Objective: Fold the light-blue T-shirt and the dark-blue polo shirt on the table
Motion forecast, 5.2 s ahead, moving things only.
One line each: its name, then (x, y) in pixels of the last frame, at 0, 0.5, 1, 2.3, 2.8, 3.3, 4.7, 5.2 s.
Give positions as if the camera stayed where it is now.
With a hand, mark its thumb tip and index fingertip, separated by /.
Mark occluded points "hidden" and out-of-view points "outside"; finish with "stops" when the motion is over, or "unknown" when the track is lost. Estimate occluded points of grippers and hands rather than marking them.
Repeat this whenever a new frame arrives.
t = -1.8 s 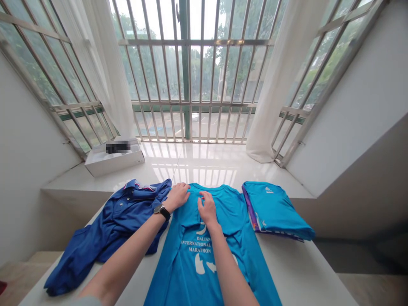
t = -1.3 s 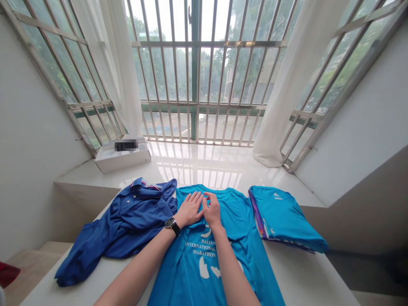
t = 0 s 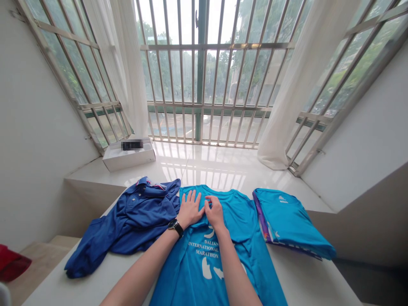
light-blue marathon T-shirt: (218, 259) (218, 260) (218, 259) (218, 257) (216, 259) (218, 251) stops
left hand: (204, 206)/(201, 194) (204, 206)/(206, 199) (205, 207)/(205, 199) (205, 207)/(205, 199) (212, 207)/(213, 204) (230, 229)/(229, 213) (230, 228)/(229, 213) (226, 206)/(223, 204)
right hand: (207, 201)/(205, 198) (206, 201)/(204, 198) (208, 197)/(205, 196) (224, 205)/(223, 203) (224, 201)/(223, 200) (225, 201)/(226, 200) (244, 200)/(242, 200) (240, 199)/(239, 200)

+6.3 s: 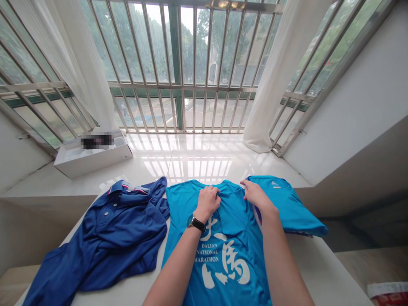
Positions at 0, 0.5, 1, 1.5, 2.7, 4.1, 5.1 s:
left hand: (217, 196)/(220, 193) (216, 196)/(218, 193) (217, 195)/(219, 193) (217, 195)/(219, 192) (227, 224)/(223, 220) (224, 231)/(225, 225) (227, 228)/(225, 224)
right hand: (246, 188)/(240, 183) (246, 187)/(243, 186) (252, 188)/(246, 185) (235, 190)/(233, 189) (225, 195)/(221, 195) stops

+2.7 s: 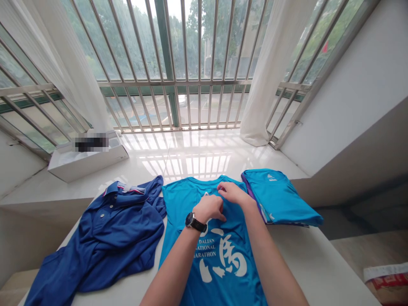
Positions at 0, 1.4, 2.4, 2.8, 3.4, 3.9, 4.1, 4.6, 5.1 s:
left hand: (224, 219)/(220, 215) (221, 226)/(222, 220) (224, 223)/(222, 219) (221, 227)/(222, 218) (210, 196)/(209, 196) (199, 191)/(197, 192) (196, 187)/(196, 190) stops
right hand: (221, 191)/(217, 191) (219, 191)/(217, 191) (219, 190)/(218, 191) (219, 190)/(217, 191) (216, 190)/(218, 188) (213, 186)/(218, 188) (214, 188)/(215, 187) (215, 187)/(216, 188) (212, 187)/(215, 190)

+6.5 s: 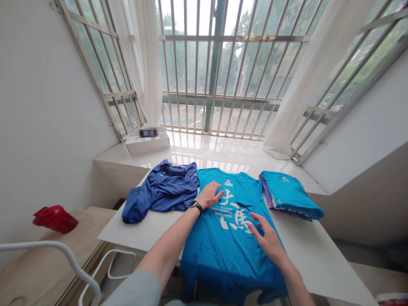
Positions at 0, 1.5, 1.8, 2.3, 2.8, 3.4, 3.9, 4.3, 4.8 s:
light-blue marathon T-shirt: (231, 225) (234, 239) (236, 242) (237, 257) (234, 255) (233, 253) (234, 250) (233, 242) (234, 247)
left hand: (224, 191)/(223, 186) (192, 277)/(190, 277) (200, 287)/(199, 281) (182, 296)/(183, 289) outside outside (193, 298)/(194, 287) outside (211, 261)/(209, 261)
right hand: (250, 222)/(249, 212) (292, 299)/(287, 287) outside/(289, 305) outside/(298, 299) outside outside (289, 297)/(287, 285) (295, 304)/(290, 296) (243, 256)/(243, 247)

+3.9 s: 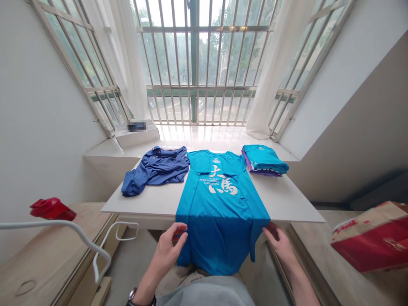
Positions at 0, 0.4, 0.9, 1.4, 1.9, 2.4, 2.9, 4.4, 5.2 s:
light-blue marathon T-shirt: (221, 202) (221, 200) (220, 198) (220, 200) (219, 198) (219, 196) (220, 196) (218, 198) (218, 188)
left hand: (188, 231)/(189, 228) (228, 242)/(231, 234) (202, 211)/(201, 212) (196, 212)/(194, 216) (197, 211)/(196, 212) (191, 209)/(191, 213) (190, 214)/(187, 216) (211, 181)/(206, 170) (210, 170)/(206, 160)
right hand: (264, 228)/(264, 224) (267, 228)/(265, 228) (227, 201)/(227, 197) (219, 201)/(222, 199) (224, 199)/(222, 202) (226, 196)/(225, 199) (207, 199)/(205, 197) (222, 180)/(225, 171) (221, 167)/(224, 159)

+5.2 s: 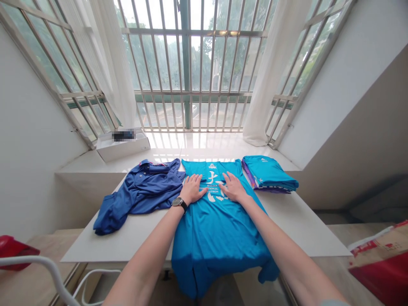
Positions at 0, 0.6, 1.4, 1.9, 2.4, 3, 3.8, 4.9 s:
light-blue marathon T-shirt: (218, 211) (221, 212) (221, 215) (223, 218) (223, 219) (225, 230) (229, 263) (222, 216)
left hand: (208, 189)/(203, 176) (207, 191)/(204, 181) (162, 289)/(159, 277) (181, 277)/(176, 274) (185, 280)/(187, 273) outside/(182, 297) outside (183, 216)/(192, 207)
right hand: (220, 184)/(223, 174) (310, 263)/(304, 255) (278, 261)/(275, 256) (278, 274)/(272, 269) (280, 280)/(275, 282) (290, 305)/(277, 299) unknown

